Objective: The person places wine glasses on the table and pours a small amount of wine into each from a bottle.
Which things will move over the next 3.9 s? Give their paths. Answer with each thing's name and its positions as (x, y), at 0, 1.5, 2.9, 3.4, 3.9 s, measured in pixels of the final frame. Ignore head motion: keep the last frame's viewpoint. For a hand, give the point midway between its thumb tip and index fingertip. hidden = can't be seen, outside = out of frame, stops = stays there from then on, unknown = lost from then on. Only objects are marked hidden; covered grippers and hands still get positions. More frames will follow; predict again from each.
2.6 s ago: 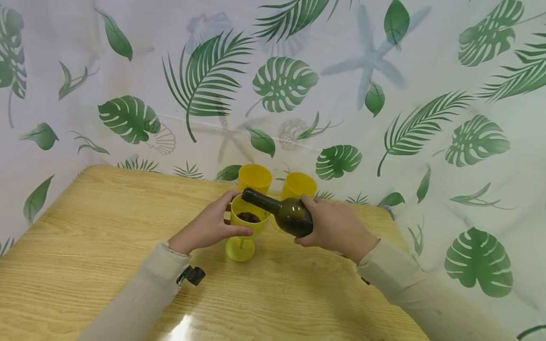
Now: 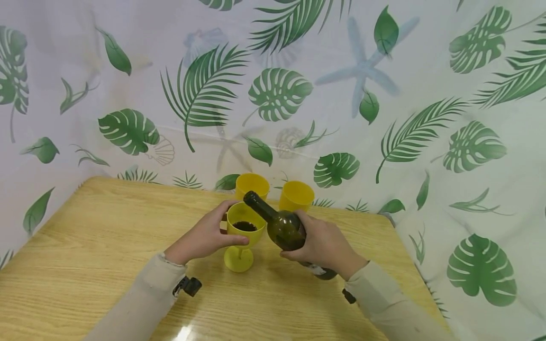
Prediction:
dark green wine bottle: (292, 236) (335, 223) (355, 225) stops
right hand: (293, 232) (333, 215) (353, 217) stops

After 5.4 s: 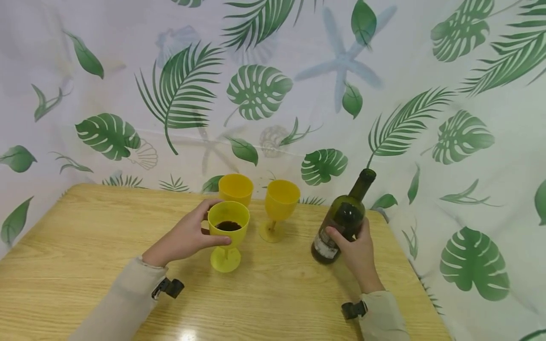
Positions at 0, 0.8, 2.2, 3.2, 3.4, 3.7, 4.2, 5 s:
light yellow plastic wine glass: (228, 234) (196, 222) (189, 196) stops
left hand: (242, 216) (211, 204) (201, 181) (243, 204) (241, 199) stops

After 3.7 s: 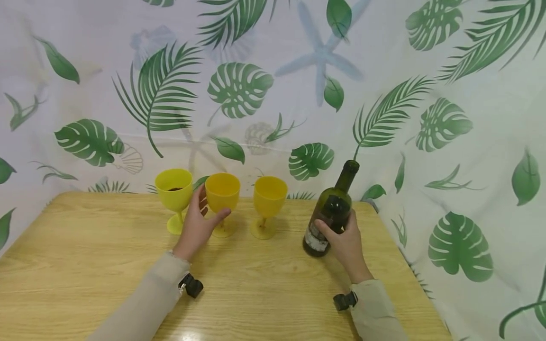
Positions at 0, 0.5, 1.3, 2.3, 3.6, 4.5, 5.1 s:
orange-yellow plastic wine glass: (222, 201) (222, 201) (221, 201) (225, 210) (226, 214) (233, 231) (234, 231)
left hand: (231, 193) (232, 192) (231, 196) (235, 203) (240, 198) (248, 213) (251, 215)

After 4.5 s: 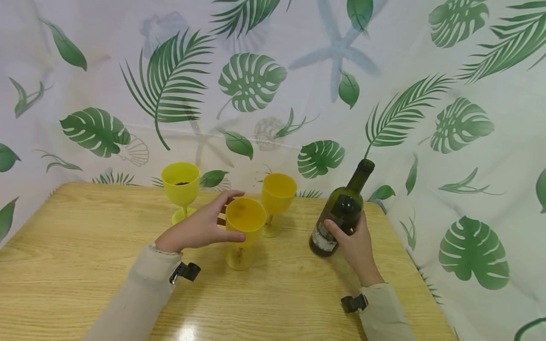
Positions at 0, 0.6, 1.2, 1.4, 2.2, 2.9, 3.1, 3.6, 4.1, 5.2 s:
dark green wine bottle: (340, 210) (339, 212) (325, 221) (325, 220) (320, 225) (321, 226) (321, 225) (320, 228) (309, 230) (306, 233)
right hand: (340, 207) (340, 208) (326, 216) (325, 217) (320, 220) (320, 221) (320, 220) (319, 218) (307, 221) (303, 225)

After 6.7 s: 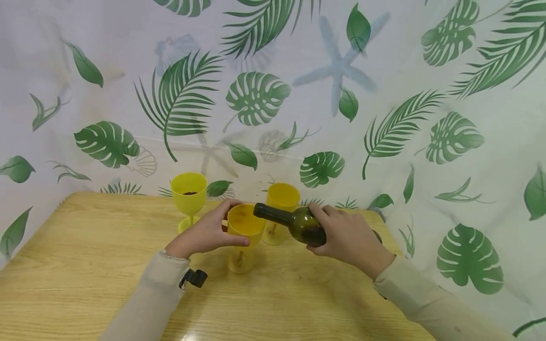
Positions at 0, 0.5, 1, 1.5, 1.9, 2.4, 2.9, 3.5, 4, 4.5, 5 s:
dark green wine bottle: (313, 227) (316, 226) (318, 223) (319, 222) (320, 220) (320, 218) (321, 217) (323, 218) (322, 218) (320, 219) (318, 222)

